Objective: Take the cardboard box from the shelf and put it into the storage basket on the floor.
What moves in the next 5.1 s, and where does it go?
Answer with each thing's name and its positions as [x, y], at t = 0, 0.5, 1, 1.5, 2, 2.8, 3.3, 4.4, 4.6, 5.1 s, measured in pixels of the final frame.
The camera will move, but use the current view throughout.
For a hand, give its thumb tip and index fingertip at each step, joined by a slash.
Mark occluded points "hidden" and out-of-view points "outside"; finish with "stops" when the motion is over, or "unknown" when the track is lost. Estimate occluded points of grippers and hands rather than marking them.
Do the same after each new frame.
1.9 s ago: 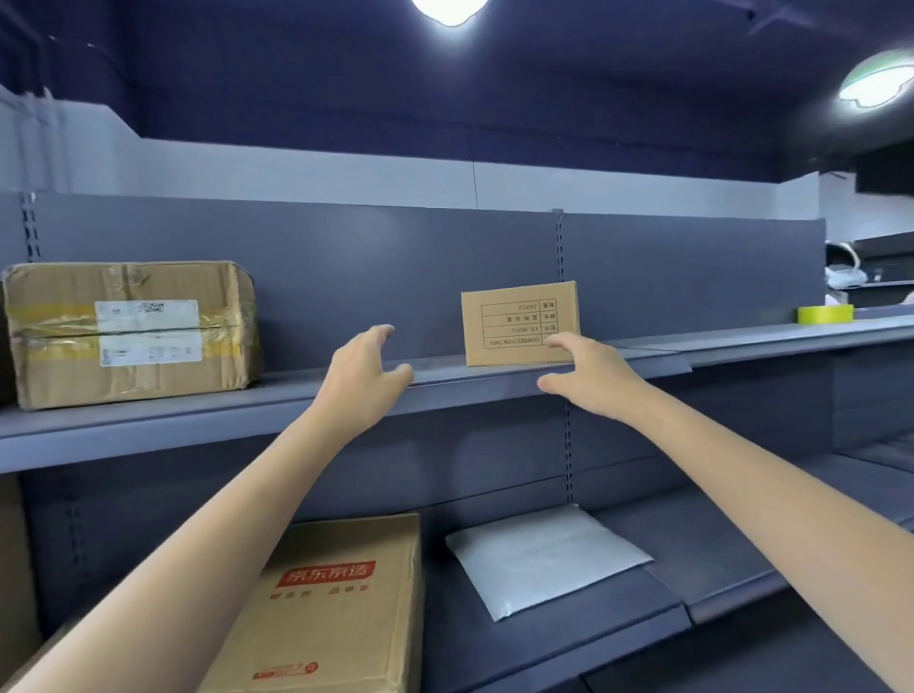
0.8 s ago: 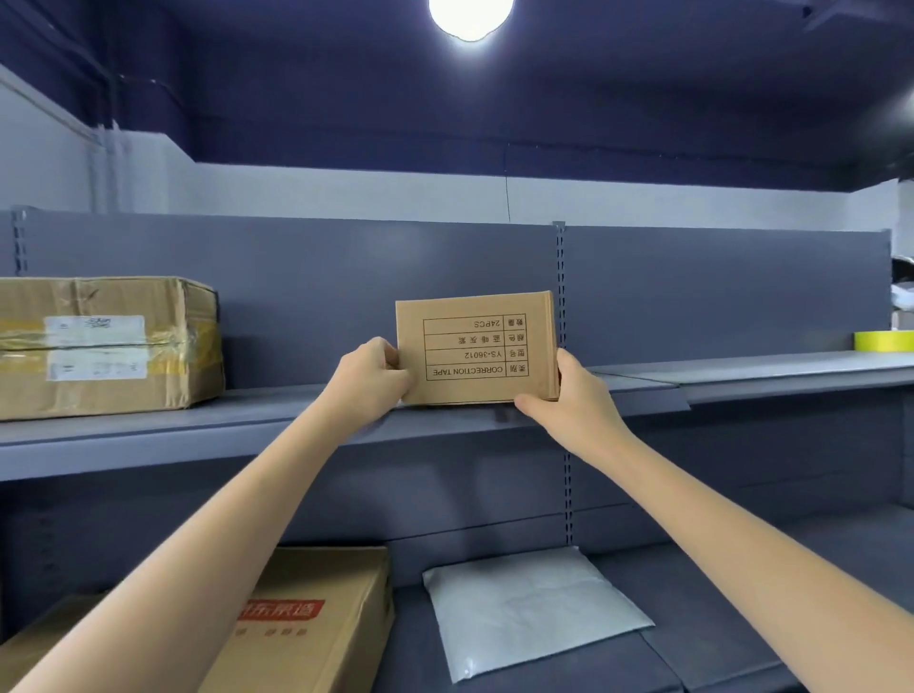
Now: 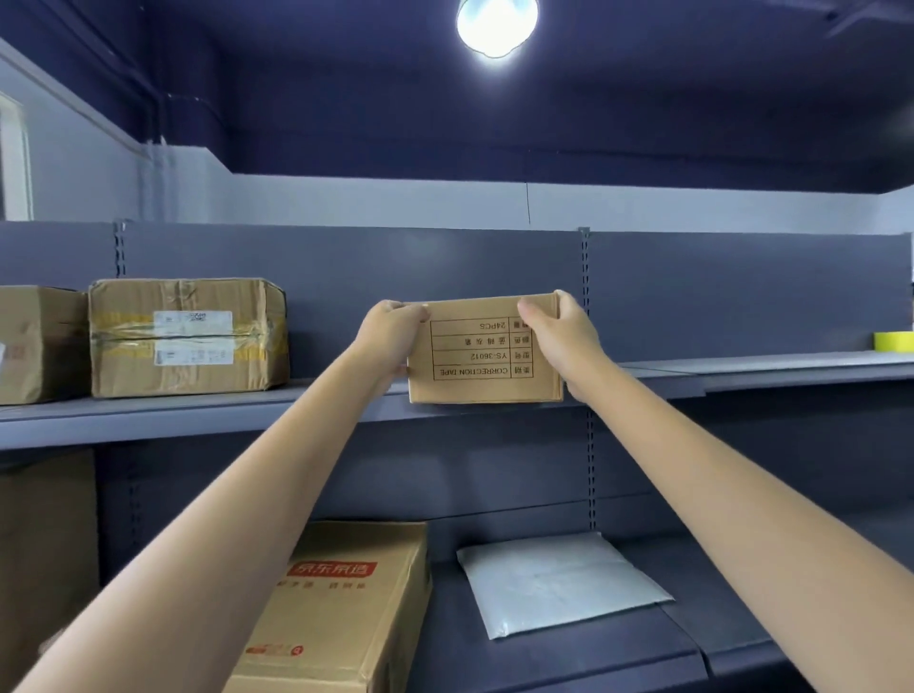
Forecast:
BoBo cardboard box with scribbled-out print: [486, 350] [481, 380] [464, 386] [465, 422] [462, 410] [519, 497] [512, 515] [418, 599] [416, 589] [467, 538]
left hand: [427, 307]/[430, 312] [420, 374]/[422, 380] [425, 434]/[401, 376] [407, 434]/[414, 397] [399, 415]/[430, 393] [459, 446]/[460, 442] [322, 401]/[368, 426] [271, 551]/[307, 479] [276, 537]/[316, 473] [246, 656]/[303, 509]
right hand: [520, 294]/[541, 290] [524, 409]/[523, 385] [509, 401]/[536, 371] [481, 389]/[529, 288] [519, 445]/[548, 339] [577, 492]/[626, 389] [352, 576]/[406, 485] [569, 604]/[523, 585] [554, 596]/[517, 575] [615, 558]/[570, 526]

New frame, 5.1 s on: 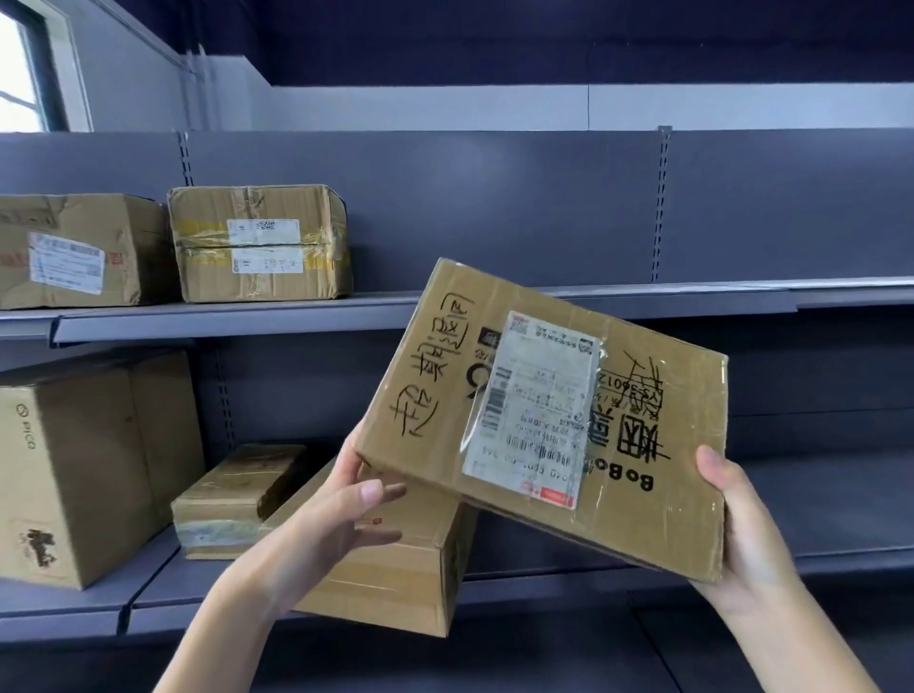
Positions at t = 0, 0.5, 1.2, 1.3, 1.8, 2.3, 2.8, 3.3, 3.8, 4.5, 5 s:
BoBo cardboard box with scribbled-out print: [554, 421] [477, 487] [377, 542] [389, 510] [408, 464] [324, 630] outside outside outside outside outside
left hand: [365, 499]/[392, 393] [429, 516]/[343, 415] [290, 515]/[327, 446] [253, 526]/[313, 462] [301, 658]/[336, 526] outside/[214, 676] outside outside outside outside outside
right hand: [697, 452]/[648, 424] outside/[499, 556] [489, 667]/[476, 485] [477, 621]/[475, 480] [392, 619]/[481, 521] outside/[508, 684] outside outside outside outside outside

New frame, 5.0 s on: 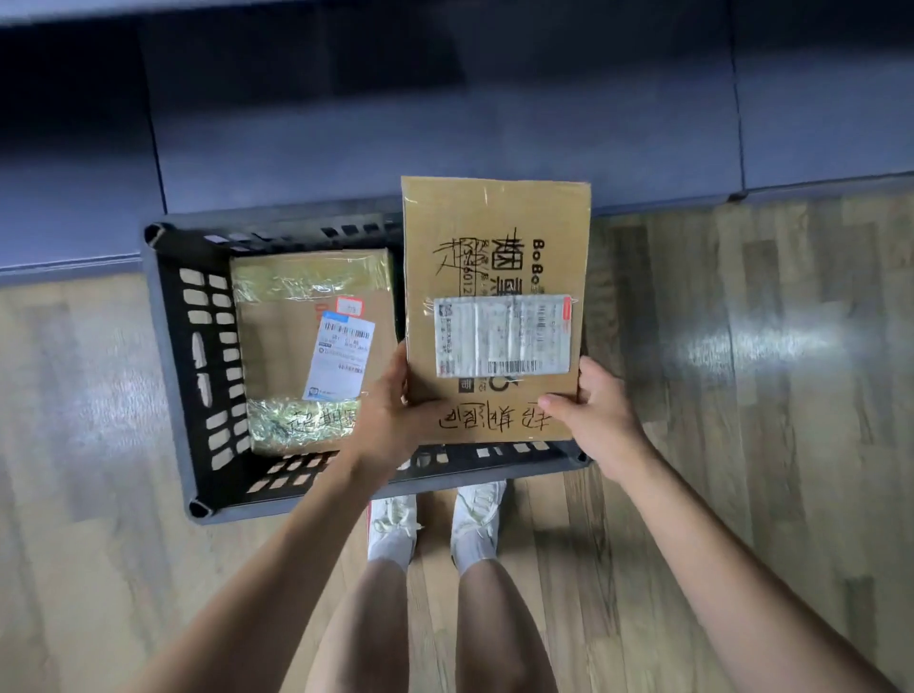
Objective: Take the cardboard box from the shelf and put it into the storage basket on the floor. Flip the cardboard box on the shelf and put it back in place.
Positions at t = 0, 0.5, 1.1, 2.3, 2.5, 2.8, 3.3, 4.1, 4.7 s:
BoBo cardboard box with scribbled-out print: [494, 309] [485, 319] [454, 337] [446, 337] [449, 339] [450, 353] [450, 353] hidden hidden
left hand: [445, 407]/[447, 357] [438, 421]/[426, 359] [439, 401]/[417, 367] [450, 400]/[431, 362] [445, 410]/[437, 372] [446, 400]/[439, 357] [380, 310]/[336, 163] unknown
right hand: [536, 399]/[541, 366] [533, 409]/[538, 380] [514, 387]/[528, 359] [488, 409]/[503, 357] [488, 411]/[495, 359] [489, 407]/[496, 352] [431, 304]/[465, 162] unknown

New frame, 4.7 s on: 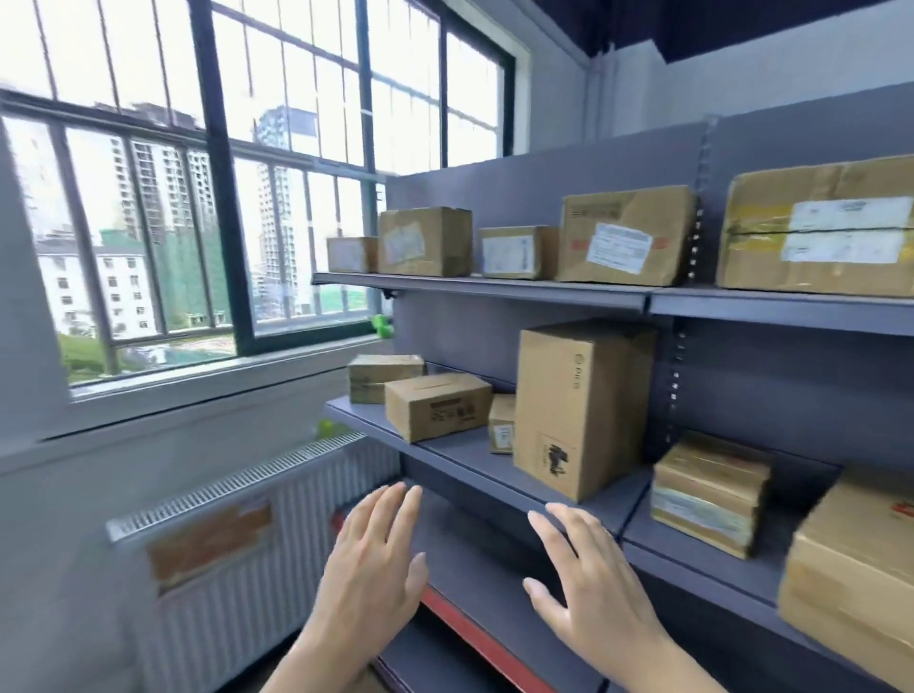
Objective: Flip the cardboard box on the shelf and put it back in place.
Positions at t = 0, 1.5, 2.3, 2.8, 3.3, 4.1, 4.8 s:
small cardboard box with green patterned tape: [384, 377] [384, 377] [384, 377] [386, 377] [372, 361] [343, 331] [347, 340]
left hand: [418, 557]/[412, 491] [334, 364]/[335, 345] [351, 354]/[353, 345] [361, 352]/[355, 355] [346, 344]/[345, 354] [318, 327]/[320, 324] [329, 316]/[339, 328]
right hand: [525, 593]/[533, 517] [383, 374]/[390, 355] [400, 355]/[409, 342] [409, 352]/[426, 350] [398, 345]/[410, 346] [367, 333]/[381, 326] [365, 352]/[378, 339]

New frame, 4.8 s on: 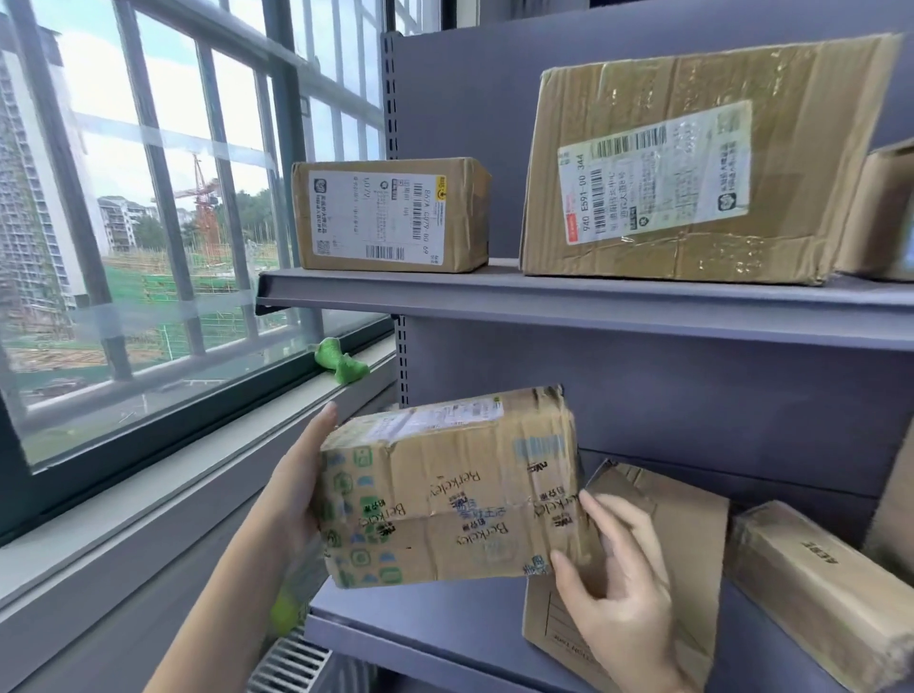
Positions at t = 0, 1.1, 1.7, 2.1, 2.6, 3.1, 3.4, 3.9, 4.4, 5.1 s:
small cardboard box with green patterned tape: [450, 489] [495, 477] [516, 507] [490, 519] [449, 544] [439, 523] [419, 502] [432, 518] [442, 552] [461, 513]
left hand: [343, 407]/[379, 435] [365, 464]/[366, 479] [475, 587]/[456, 497] [462, 582]/[448, 522] [415, 585]/[410, 550] [369, 574]/[356, 536] [333, 530]/[295, 504] [352, 512]/[338, 457] [372, 548]/[364, 496] [415, 561]/[404, 481]
right hand: [560, 538]/[580, 481] [637, 438]/[619, 414] [601, 382]/[604, 376] [563, 382]/[559, 374] [479, 413]/[495, 407] [495, 393]/[514, 401] [535, 420]/[549, 436] [493, 519]/[524, 431] [487, 566]/[516, 518] [502, 519]/[506, 464]

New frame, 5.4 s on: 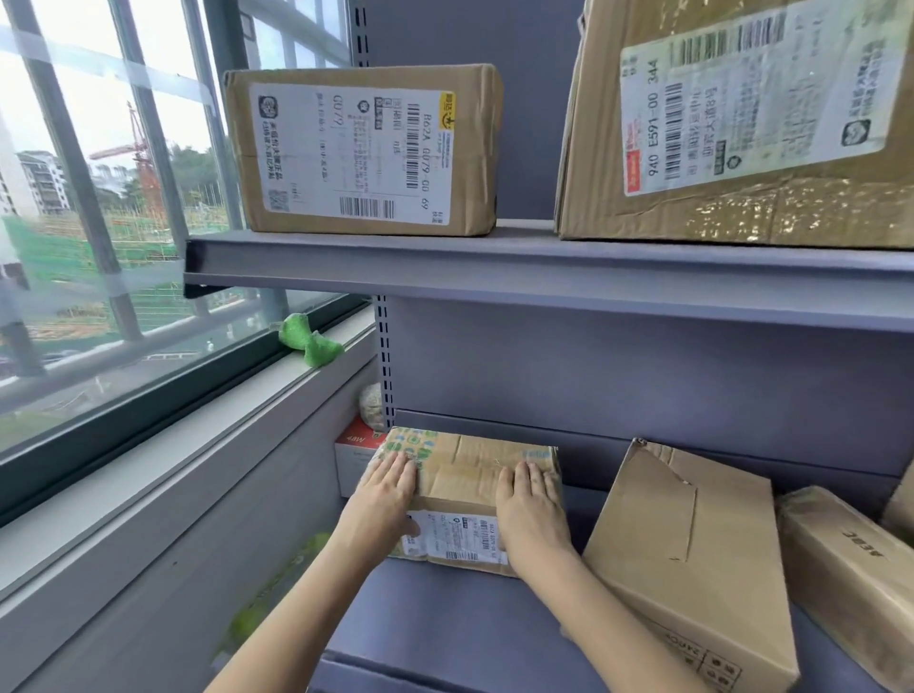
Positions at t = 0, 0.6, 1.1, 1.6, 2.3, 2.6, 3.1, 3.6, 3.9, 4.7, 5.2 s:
BoBo cardboard box with slanted label: [691, 564] [691, 564] [708, 603] outside outside outside outside outside outside outside outside
left hand: [406, 586]/[395, 491] [473, 608]/[469, 505] [615, 564]/[576, 521] [728, 685]/[716, 681] outside/[731, 662] [830, 692]/[737, 607] outside/[719, 529] [793, 662]/[785, 617] outside/[832, 669] outside/[774, 588] outside
right hand: [516, 502]/[510, 449] [569, 503]/[615, 441] [735, 604]/[772, 602] outside/[845, 675] outside outside outside/[912, 563] outside outside outside outside

